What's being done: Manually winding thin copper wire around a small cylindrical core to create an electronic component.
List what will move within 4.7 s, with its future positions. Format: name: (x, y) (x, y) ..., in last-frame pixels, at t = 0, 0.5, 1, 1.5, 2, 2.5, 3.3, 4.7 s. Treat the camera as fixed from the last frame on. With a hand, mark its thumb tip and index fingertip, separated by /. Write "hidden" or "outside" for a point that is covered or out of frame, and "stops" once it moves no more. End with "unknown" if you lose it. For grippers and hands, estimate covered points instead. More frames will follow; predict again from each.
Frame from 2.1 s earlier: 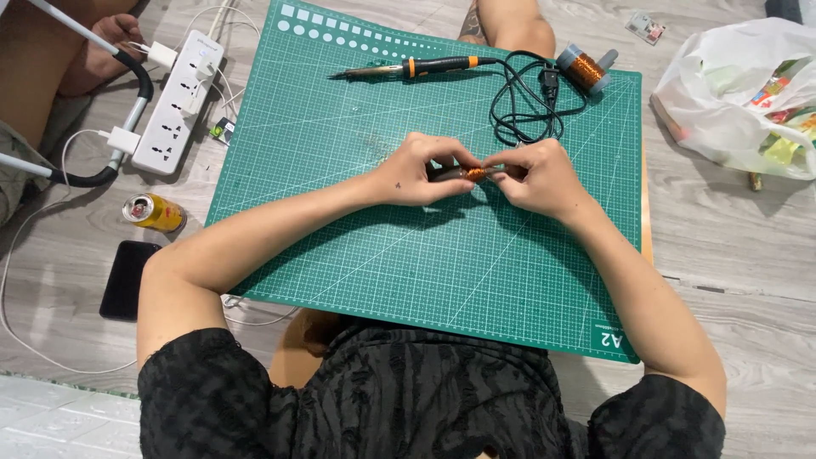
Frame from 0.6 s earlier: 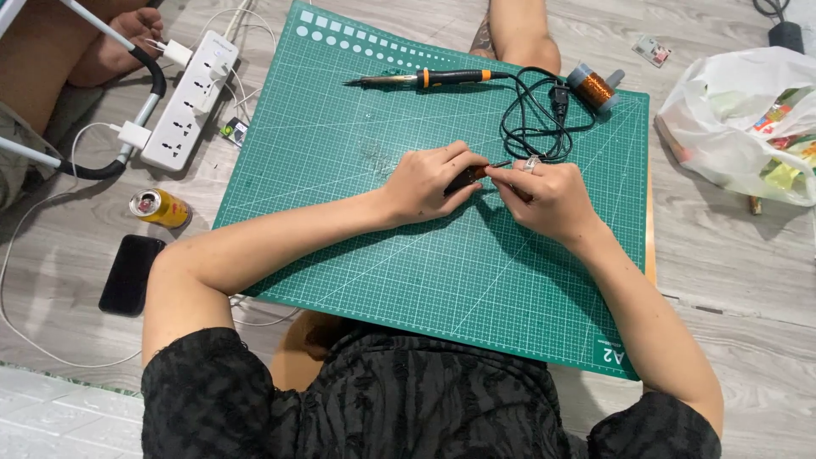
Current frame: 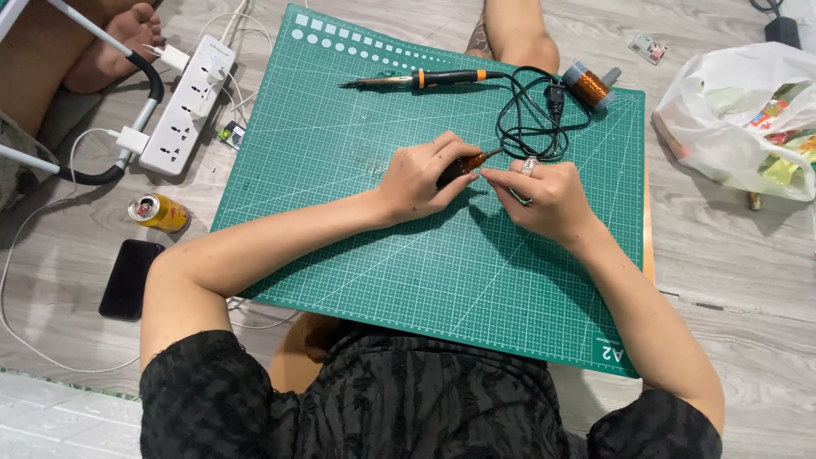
dark-handled tool wound with copper wire: (465, 166) (469, 168) (484, 197) (486, 193) (477, 189) (474, 187) (471, 162) (468, 187)
left hand: (474, 170)/(478, 152) (478, 172)/(482, 155) (489, 203)/(495, 187) (489, 199)/(492, 184) (481, 193)/(489, 177) (483, 193)/(477, 175) (478, 170)/(480, 150) (466, 191)/(475, 170)
right hand: (498, 174)/(487, 180) (494, 168)/(487, 178) (501, 173)/(499, 169) (503, 165)/(507, 174) (501, 167)/(506, 177) (497, 170)/(505, 180) (492, 176)/(485, 175) (484, 187)/(477, 178)

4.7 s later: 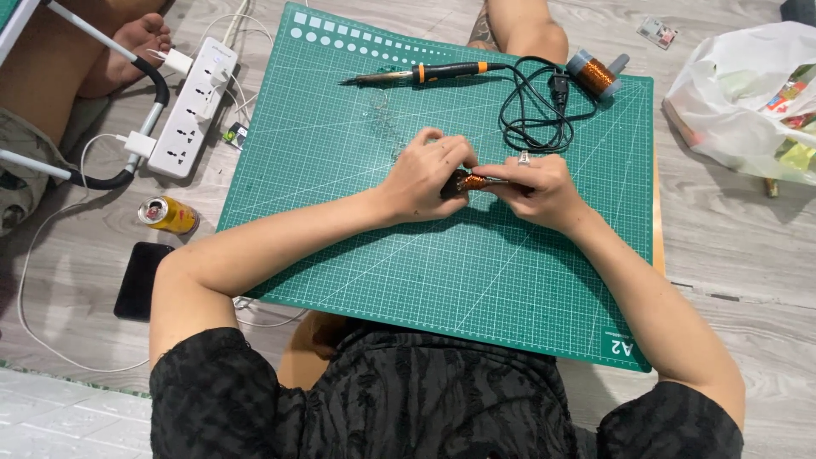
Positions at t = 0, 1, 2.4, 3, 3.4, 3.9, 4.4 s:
dark-handled tool wound with copper wire: (468, 182) (469, 166) (469, 187) (471, 176) (470, 170) (473, 199) (467, 168)
left hand: (467, 187)/(475, 165) (480, 183)/(464, 157) (477, 197)/(462, 184) (478, 185)/(457, 176) (481, 183)/(462, 170) (479, 206)/(463, 192) (475, 177)/(456, 171)
right hand: (484, 183)/(476, 173) (487, 175)/(481, 155) (490, 176)/(487, 176) (489, 174)/(487, 181) (496, 179)/(491, 182) (492, 168)/(492, 171) (489, 178)/(485, 183)

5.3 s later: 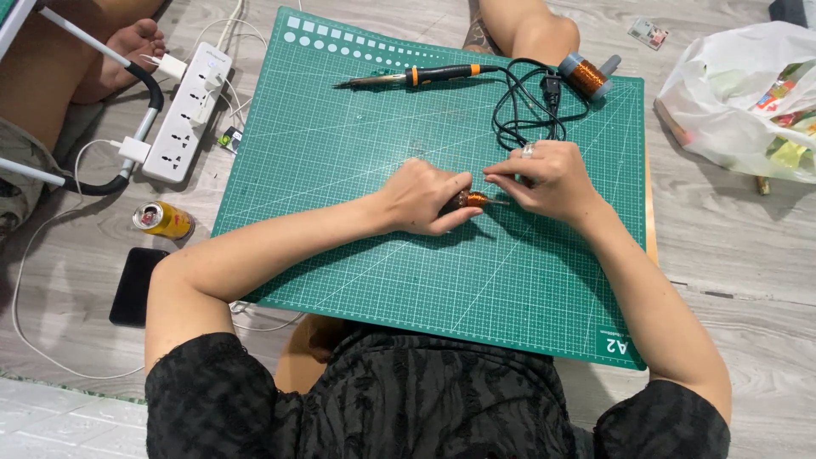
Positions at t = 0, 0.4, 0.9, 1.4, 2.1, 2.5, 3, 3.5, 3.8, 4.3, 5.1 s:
dark-handled tool wound with copper wire: (469, 199) (463, 185) (458, 166) (465, 186) (466, 184) (460, 166) (460, 163) (464, 177) (471, 206) (463, 189) (462, 166)
left hand: (476, 209)/(458, 195) (472, 193)/(449, 183) (472, 171)/(444, 173) (476, 194)/(456, 186) (475, 191)/(452, 185) (468, 179)/(450, 171) (467, 165)/(448, 170) (474, 181)/(457, 182) (478, 214)/(464, 200) (477, 196)/(456, 189) (470, 171)/(451, 169)
right hand: (493, 172)/(493, 175) (480, 178)/(482, 184) (479, 183)/(478, 189) (484, 183)/(474, 182) (491, 172)/(493, 181) (499, 168)/(477, 181) (507, 170)/(477, 178) (493, 177)/(477, 179) (489, 195)/(479, 194) (480, 180)/(484, 187) (480, 175)/(473, 178)

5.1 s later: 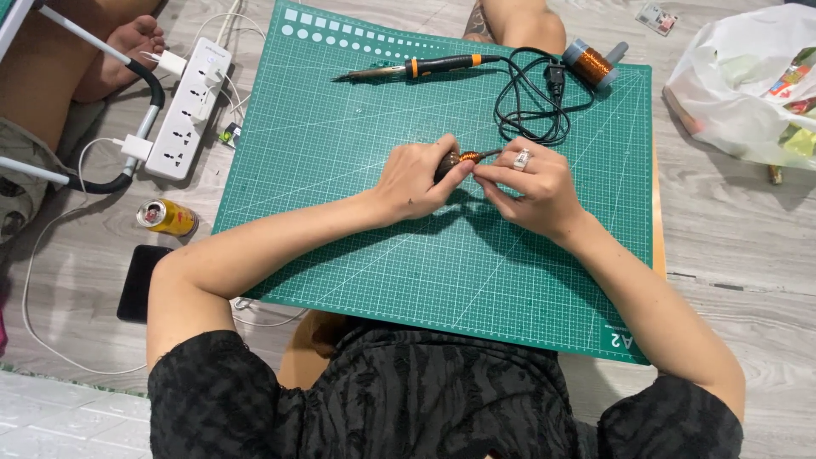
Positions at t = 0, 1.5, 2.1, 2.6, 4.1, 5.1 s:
dark-handled tool wound with copper wire: (462, 159) (457, 153) (452, 146) (455, 148) (455, 138) (471, 200)
left hand: (470, 164)/(451, 163) (468, 153)/(460, 158) (466, 143)/(453, 165) (468, 149)/(456, 160) (471, 146)/(466, 145) (482, 205)/(470, 195)
right hand: (480, 168)/(473, 172) (483, 164)/(488, 171) (486, 168)/(473, 170) (478, 186)/(467, 188) (500, 166)/(487, 171) (492, 172)/(482, 173)

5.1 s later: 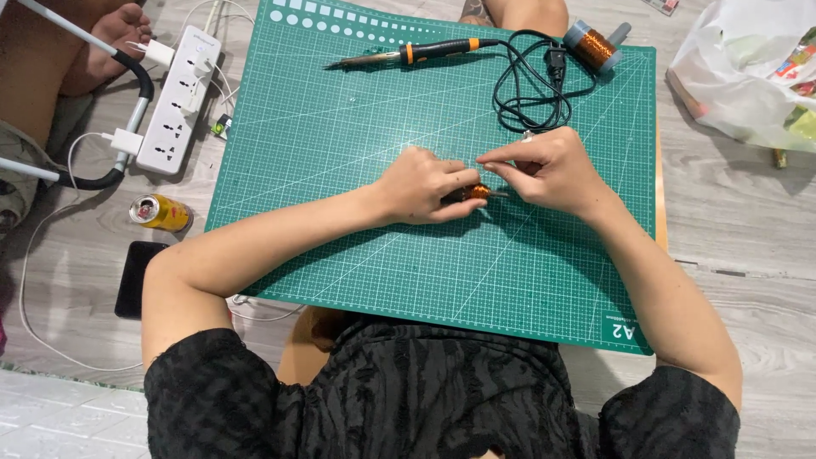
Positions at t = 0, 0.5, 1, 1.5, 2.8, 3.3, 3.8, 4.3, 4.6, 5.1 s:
dark-handled tool wound with copper wire: (471, 193) (470, 173) (468, 176) (469, 176) (465, 166) (465, 168) (465, 159) (463, 152) (462, 151) (457, 143)
left hand: (482, 197)/(469, 187) (479, 181)/(480, 160) (478, 184)/(483, 159) (477, 183)/(488, 161) (474, 170)/(475, 149) (471, 170)/(478, 147) (474, 166)/(483, 143) (473, 158)/(481, 138) (472, 155)/(480, 137) (467, 148)/(475, 133)
right hand: (492, 164)/(481, 164) (498, 154)/(494, 163) (495, 148)/(485, 147) (488, 155)/(484, 153) (488, 167)/(486, 160) (486, 173)/(483, 163) (485, 165)/(485, 149) (486, 168)/(486, 140) (484, 167)/(482, 155) (491, 161)/(483, 159)

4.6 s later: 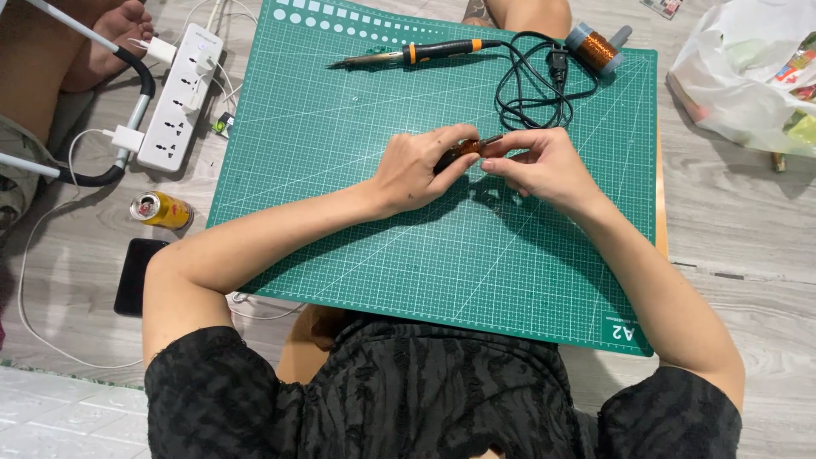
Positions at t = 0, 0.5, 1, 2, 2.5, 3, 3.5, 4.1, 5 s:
dark-handled tool wound with copper wire: (464, 149) (459, 142) (460, 140) (470, 187) (474, 181) (470, 170) (462, 151) (465, 166) (472, 182)
left hand: (473, 154)/(482, 135) (469, 147)/(477, 132) (469, 145)/(477, 131) (478, 191)/(490, 164) (481, 187)/(494, 165) (482, 175)/(491, 159) (472, 155)/(481, 138) (475, 175)/(475, 149) (480, 186)/(487, 166)
right hand: (485, 165)/(484, 153) (493, 160)/(485, 158) (499, 152)/(481, 152) (502, 147)/(508, 151) (496, 169)/(503, 164) (485, 176)/(497, 175) (499, 150)/(485, 160) (495, 153)/(481, 156) (492, 165)/(514, 164)

